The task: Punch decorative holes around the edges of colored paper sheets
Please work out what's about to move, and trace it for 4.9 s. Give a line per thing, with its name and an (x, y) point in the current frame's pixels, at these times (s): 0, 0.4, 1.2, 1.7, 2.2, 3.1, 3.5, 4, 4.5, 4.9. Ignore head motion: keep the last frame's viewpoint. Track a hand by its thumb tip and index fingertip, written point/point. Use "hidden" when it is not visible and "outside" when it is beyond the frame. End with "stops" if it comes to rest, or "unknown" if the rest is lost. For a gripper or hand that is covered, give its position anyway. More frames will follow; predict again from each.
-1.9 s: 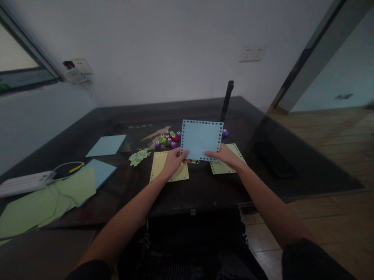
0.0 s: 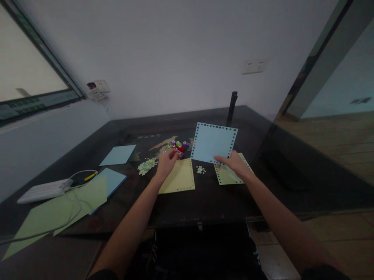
blue paper sheet with punched border: (214, 143) (214, 142) (214, 142) (214, 142) (214, 142) (215, 141) (214, 142) (217, 140) stops
green craft punch: hidden hidden hidden hidden (166, 144) (177, 145) (183, 145) (190, 155) (196, 158) (198, 159)
left hand: (179, 153)/(181, 153) (171, 148)/(174, 145) (174, 148)/(176, 147) (173, 147)/(175, 147) (165, 146)/(167, 144) unknown

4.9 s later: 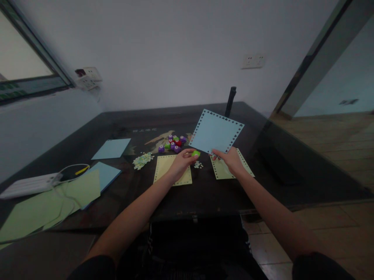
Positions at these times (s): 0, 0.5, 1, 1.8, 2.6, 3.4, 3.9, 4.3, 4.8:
blue paper sheet with punched border: (216, 133) (213, 135) (213, 135) (207, 137) stops
left hand: (199, 157)/(196, 152) (202, 159)/(200, 153) (203, 160)/(201, 154) stops
right hand: (212, 150)/(214, 153) (211, 152)/(213, 156) (211, 152)/(212, 154) (208, 154)/(211, 158) (206, 156)/(210, 158) stops

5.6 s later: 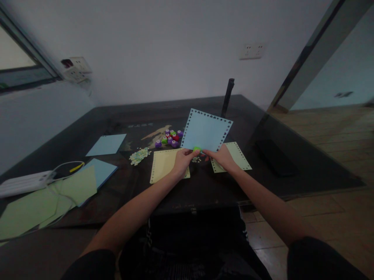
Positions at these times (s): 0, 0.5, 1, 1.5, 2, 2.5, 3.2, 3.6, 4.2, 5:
blue paper sheet with punched border: (206, 131) (206, 131) (206, 131) (209, 129) (214, 127) (214, 126) (256, 113) (245, 123) (243, 124) (221, 142)
green craft punch: (197, 149) (197, 148) (197, 149) (198, 150) (195, 155) (194, 151) (205, 143) hidden hidden hidden
left hand: (201, 151)/(200, 151) (200, 151)/(200, 150) (200, 150)/(200, 149) (201, 154)/(200, 149) (193, 161)/(201, 147) (195, 157)/(199, 149) (207, 144)/(208, 142) (209, 136)/(208, 138) (209, 131)/(210, 130) (205, 148)/(202, 140)
right hand: (203, 151)/(205, 153) (203, 150)/(205, 151) (204, 149)/(206, 151) (206, 148)/(207, 147) (209, 145)/(209, 145) (211, 143)/(210, 143) (248, 131)/(249, 131) (245, 137)/(244, 138) (243, 139)/(240, 140) (236, 144)/(237, 142)

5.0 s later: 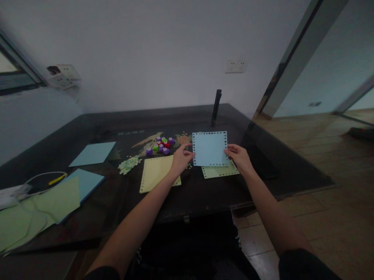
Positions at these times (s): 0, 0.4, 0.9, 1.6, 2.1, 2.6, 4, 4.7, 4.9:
blue paper sheet with punched border: (210, 149) (218, 155) (218, 161) stops
left hand: (195, 154)/(193, 146) (203, 162)/(203, 154) (204, 165)/(206, 165) (204, 166)/(206, 165) (204, 168)/(207, 165) (203, 166)/(207, 160) (159, 168)/(157, 158) (154, 160)/(154, 158) (153, 157)/(152, 156)
right hand: (224, 150)/(225, 148) (230, 152)/(231, 151) (230, 157)/(229, 156) (230, 158)/(229, 155) (230, 158)/(228, 153) (228, 156)/(228, 151) (173, 165)/(171, 157) (170, 161)/(170, 156) (169, 161)/(169, 159)

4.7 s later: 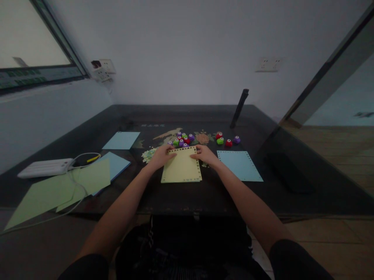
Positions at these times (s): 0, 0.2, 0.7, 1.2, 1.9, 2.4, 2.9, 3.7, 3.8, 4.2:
yellow paper sheet with punched border: (182, 165) (184, 162) (187, 148) (174, 135) (163, 130) (165, 132) (165, 132) (152, 128) stops
purple craft punch: (185, 145) hidden hidden hidden hidden (185, 146) (195, 141) (193, 145) (191, 146) hidden
left hand: (175, 154)/(174, 152) (175, 150)/(173, 150) (180, 155)/(182, 155) (174, 147)/(175, 145) (170, 144)/(170, 140) (172, 145)/(172, 142) (172, 146)/(171, 141) (164, 140)/(162, 137) stops
right hand: (190, 157)/(190, 152) (190, 157)/(189, 155) (196, 143)/(196, 142) (201, 135)/(198, 141) (184, 145)/(187, 146) (183, 149)/(185, 145) (188, 142)/(190, 141) (191, 148)/(190, 144) (188, 148)/(189, 145) (180, 146)/(181, 142)

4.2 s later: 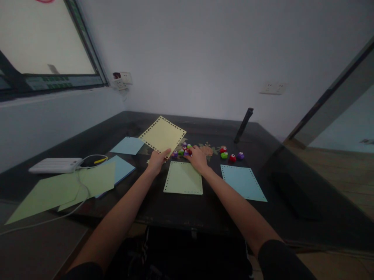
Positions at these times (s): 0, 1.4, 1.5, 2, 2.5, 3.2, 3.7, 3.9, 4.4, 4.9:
yellow paper sheet with punched border: (162, 136) (196, 140) (198, 142) (197, 142) (199, 142) (202, 143) (206, 144) stops
purple craft punch: (187, 153) (217, 163) stops
left hand: (172, 150)/(170, 147) (204, 156)/(202, 151) (207, 158)/(204, 152) (204, 160)/(201, 156) (205, 161)/(202, 155) (206, 162)/(204, 157) (207, 164)/(203, 155) (207, 164)/(205, 157) (208, 165)/(207, 159) (209, 166)/(208, 160)
right hand: (185, 156)/(186, 152) (217, 163)/(215, 160) (217, 164)/(217, 160) (218, 164)/(214, 158) (218, 163)/(215, 158) (216, 165)/(216, 159) (215, 165)/(216, 161) (214, 166)/(215, 162) (215, 165)/(216, 164) (214, 166)/(215, 165)

